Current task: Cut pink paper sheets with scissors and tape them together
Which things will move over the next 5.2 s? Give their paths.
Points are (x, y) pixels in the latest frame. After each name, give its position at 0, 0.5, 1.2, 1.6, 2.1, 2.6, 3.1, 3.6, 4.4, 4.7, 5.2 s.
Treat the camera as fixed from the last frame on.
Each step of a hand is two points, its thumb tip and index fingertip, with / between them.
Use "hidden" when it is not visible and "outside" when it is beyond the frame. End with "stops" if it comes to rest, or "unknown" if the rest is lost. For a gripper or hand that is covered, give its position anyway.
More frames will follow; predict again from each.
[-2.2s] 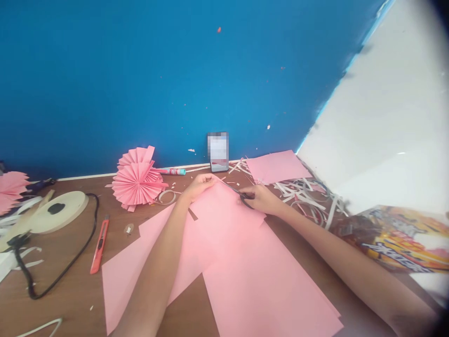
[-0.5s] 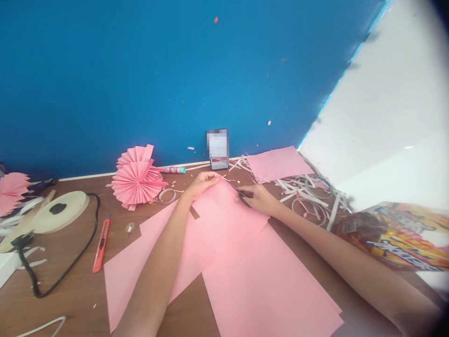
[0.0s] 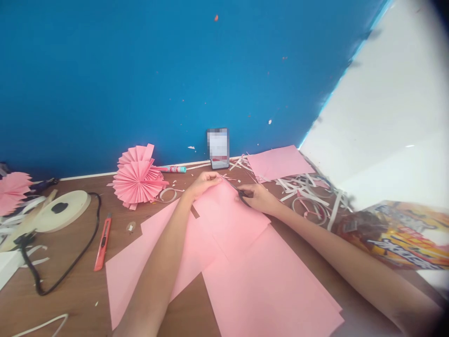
small pink paper sheet: (231, 217) (230, 219) (221, 218) (221, 215) (220, 213) (220, 213) (220, 213) (220, 213) (221, 213) stops
left hand: (222, 180)/(222, 183) (223, 180)/(224, 183) (219, 185)/(216, 185) (213, 181)/(212, 179) (211, 180)/(210, 178) (210, 181)/(210, 178) (210, 180)/(209, 177) (211, 180)/(210, 177) (212, 180)/(211, 178) (214, 180)/(212, 179) (216, 181)/(215, 180)

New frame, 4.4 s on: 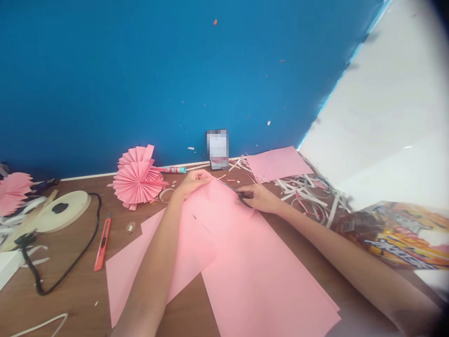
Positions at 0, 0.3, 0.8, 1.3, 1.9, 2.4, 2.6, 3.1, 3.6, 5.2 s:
black-handled scissors: (237, 193) (237, 192) (238, 192) (240, 187) (243, 186) (249, 181) (245, 186) (241, 193) (240, 195) (242, 198)
left hand: (211, 180)/(210, 179) (213, 180)/(211, 179) (215, 181)/(214, 180) (215, 181)/(215, 180) (225, 180)/(229, 178) (218, 183)/(218, 184) (217, 185)/(217, 186) (218, 189)/(218, 188) stops
right hand: (242, 200)/(236, 199) (243, 200)/(236, 199) (241, 201)/(235, 199) (240, 195)/(234, 190) (242, 194)/(238, 185) (244, 187)/(244, 182) (245, 192)/(243, 191) (249, 198)/(243, 198) (248, 200)/(244, 202) (250, 203)/(241, 205)

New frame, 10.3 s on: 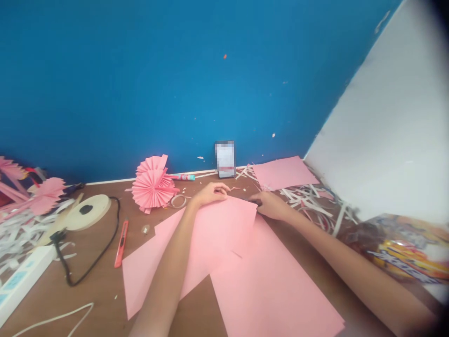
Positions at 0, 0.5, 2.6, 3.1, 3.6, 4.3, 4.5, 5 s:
black-handled scissors: (254, 201) (256, 191) (269, 191) stops
small pink paper sheet: (226, 224) (211, 184) (214, 208) (213, 204) (217, 206) (213, 205) (213, 203) (214, 206)
left hand: (227, 198)/(230, 191) (207, 171)/(208, 176) unknown
right hand: (258, 208)/(249, 207) (258, 198)/(259, 188) (246, 197)/(242, 197) (253, 192)/(250, 194) (257, 188)/(253, 195) (253, 190)/(254, 199) (252, 192)/(247, 189) (252, 191)/(247, 193)

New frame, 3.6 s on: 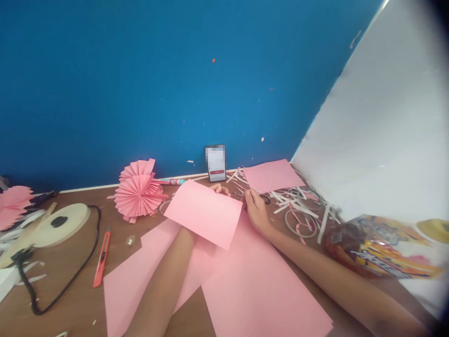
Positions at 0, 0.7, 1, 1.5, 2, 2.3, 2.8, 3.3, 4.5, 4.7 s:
black-handled scissors: (261, 198) (261, 198) (261, 198) (261, 198) (261, 198) (261, 198) (261, 198) (250, 199) (241, 190) (240, 191)
small pink paper sheet: (207, 213) (203, 211) (203, 209) (205, 213) (203, 217) (203, 220) (203, 215) (201, 211) stops
left hand: (216, 185)/(223, 182) (216, 184)/(223, 184) (212, 184)/(218, 181) (213, 184)/(220, 180) (221, 189)/(220, 195) (220, 193)/(218, 197) (217, 185)/(217, 193) (206, 181)/(215, 192) unknown
right hand: (248, 193)/(244, 199) (244, 194)/(245, 204) (242, 197)/(237, 194) (242, 196)/(238, 198) (233, 205)/(233, 203) (232, 207)/(229, 205) (239, 206)/(234, 206) (257, 205)/(251, 201) (239, 200)/(236, 189) (239, 199)/(235, 195)

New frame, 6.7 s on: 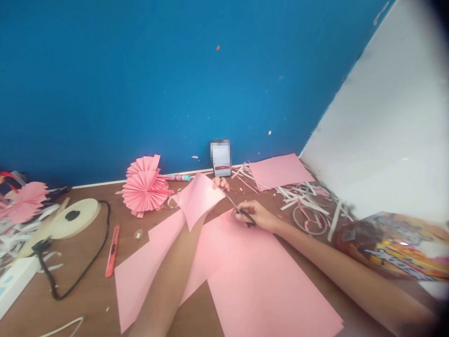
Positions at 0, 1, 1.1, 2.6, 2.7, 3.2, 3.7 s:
black-handled scissors: (237, 208) (237, 209) (237, 209) (237, 207) (238, 205) (253, 192) (257, 192)
right hand: (237, 217)/(235, 218) (236, 219)/(234, 218) (237, 218)/(234, 218) (235, 216)/(234, 215) (238, 212)/(237, 210) (259, 199)/(257, 192) (262, 197)/(262, 192)

